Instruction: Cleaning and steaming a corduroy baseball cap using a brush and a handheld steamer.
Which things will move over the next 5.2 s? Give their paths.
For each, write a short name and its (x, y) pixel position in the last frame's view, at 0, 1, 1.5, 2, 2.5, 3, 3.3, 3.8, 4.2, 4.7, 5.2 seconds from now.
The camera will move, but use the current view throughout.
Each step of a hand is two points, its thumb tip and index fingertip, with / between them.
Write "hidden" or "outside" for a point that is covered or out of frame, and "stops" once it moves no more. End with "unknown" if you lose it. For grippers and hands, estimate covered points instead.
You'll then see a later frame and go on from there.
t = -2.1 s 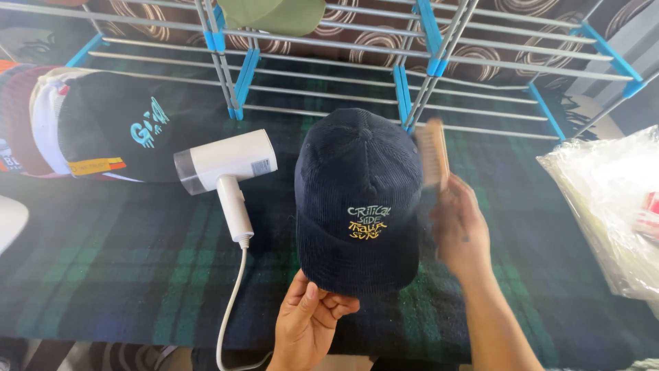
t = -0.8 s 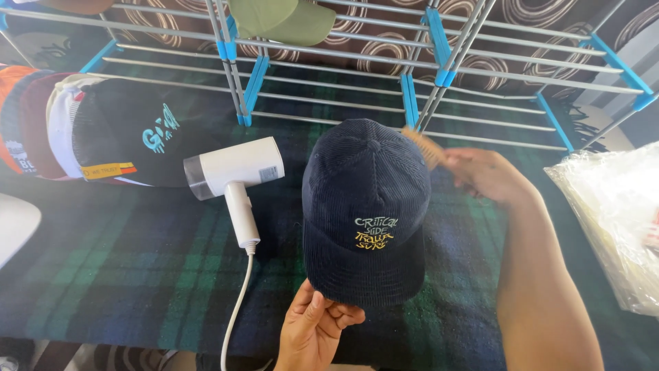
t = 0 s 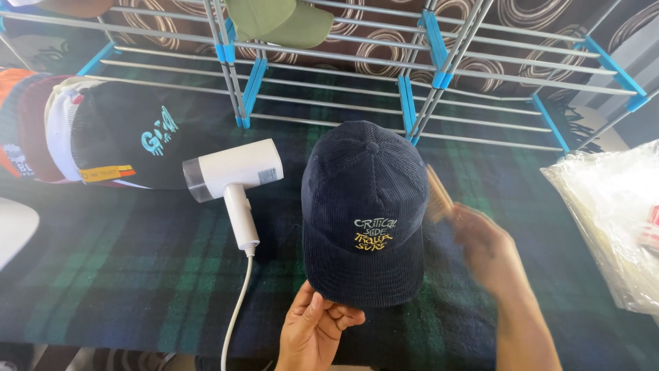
wooden brush: (443, 201) (399, 132) (443, 193) (332, 148) (350, 112) (320, 94) (284, 167) (279, 220) (276, 228) (274, 208) (282, 259)
left hand: (317, 294)/(329, 278) (320, 296)/(317, 276) (300, 299)/(301, 285) (350, 201)/(318, 148) (349, 110)/(336, 118) (302, 107)/(303, 107) (272, 173)/(274, 167) (265, 238)/(261, 220) (273, 252)/(262, 229) (273, 247)/(254, 214) (259, 291)/(270, 248)
right hand: (466, 229)/(453, 209) (421, 146)/(411, 152) (473, 212)/(457, 198) (357, 248)/(355, 215) (436, 182)/(436, 179) (435, 186)/(433, 184) (433, 187)/(429, 185) (436, 186)/(433, 181) (437, 187)/(432, 184) (435, 182)/(423, 181) (433, 189)/(421, 184)

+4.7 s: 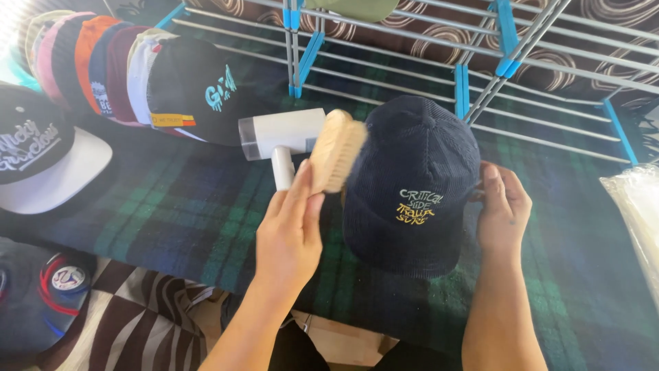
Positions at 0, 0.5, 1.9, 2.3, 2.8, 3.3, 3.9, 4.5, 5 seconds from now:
wooden brush: (332, 163) (329, 212) (558, 211) (531, 212) (526, 200) (540, 232) stops
white handheld steamer: (280, 139) (280, 139) (290, 136) (286, 134) (278, 125) (347, 33) (432, 38) (314, 92) (294, 154)
left hand: (320, 203)/(309, 168) (303, 240)/(318, 204) (303, 170)/(290, 177) (300, 166)/(275, 179) (286, 159)/(273, 156) (313, 90)/(298, 65) (364, 73)/(363, 46) (307, 144)/(285, 114) (300, 192)/(278, 190)
right hand: (490, 167)/(476, 166) (487, 173)/(472, 170) (545, 219)/(575, 199) (524, 222)/(549, 204) (505, 188)/(515, 173) (483, 162)/(477, 152) (484, 163)/(478, 151) (476, 162)/(483, 134) (480, 162)/(486, 133)

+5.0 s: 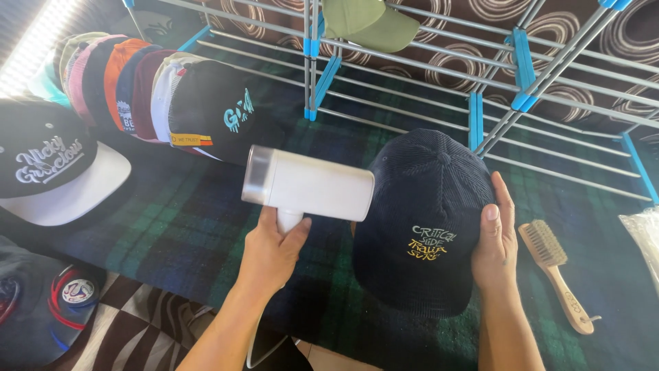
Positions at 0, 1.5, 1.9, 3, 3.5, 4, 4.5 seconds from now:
white handheld steamer: (307, 188) (314, 169) (293, 175) (368, 85) (330, 144) (337, 93) (441, 78)
left hand: (310, 221)/(288, 217) (310, 207)/(289, 192) (292, 215)/(268, 204) (343, 105)/(331, 93) (317, 167)/(309, 163) (315, 139)/(299, 113) (395, 100)/(387, 81)

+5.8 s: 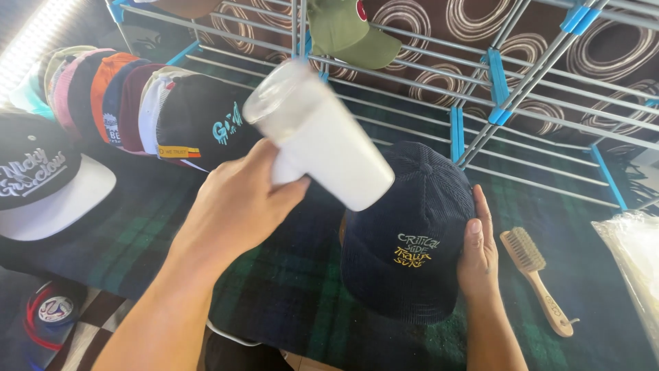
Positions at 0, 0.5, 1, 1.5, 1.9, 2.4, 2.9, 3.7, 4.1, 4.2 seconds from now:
white handheld steamer: (319, 137) (388, 87) (321, 149) (309, 110) (441, 91) (431, 88) (400, 99) (419, 75) (455, 88) (445, 87)
left hand: (304, 180)/(285, 158) (356, 104)/(347, 87) (308, 169)/(298, 159) (293, 146)/(276, 125) (394, 99)/(395, 80) (405, 95)/(402, 74) (375, 110)/(365, 102) (381, 89)/(378, 71) (406, 90)/(414, 78) (405, 87)/(408, 71)

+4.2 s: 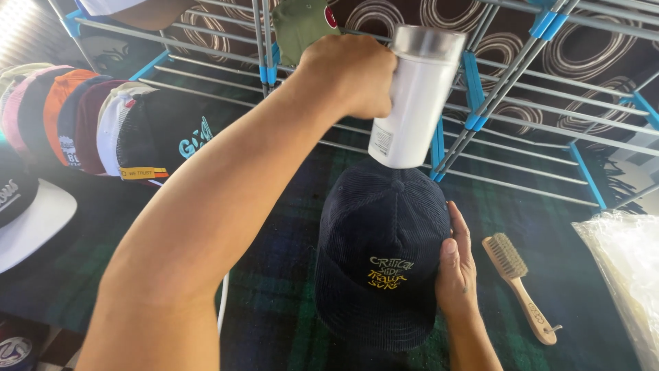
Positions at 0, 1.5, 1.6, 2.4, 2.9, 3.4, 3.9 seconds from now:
white handheld steamer: (414, 99) (342, 103) (319, 123) (318, 125) (254, 226) (356, 314) (645, 303)
left hand: (372, 101)/(376, 83) (314, 125)/(307, 113) (297, 149)/(290, 133) (284, 167)/(274, 137) (240, 265)/(222, 225) outside/(359, 342) outside
right hand: (451, 238)/(451, 205) (452, 239)/(454, 204) (452, 239)/(454, 206) (453, 239)/(455, 205) (450, 238)/(453, 203) outside/(349, 361) (642, 363)/(584, 326)

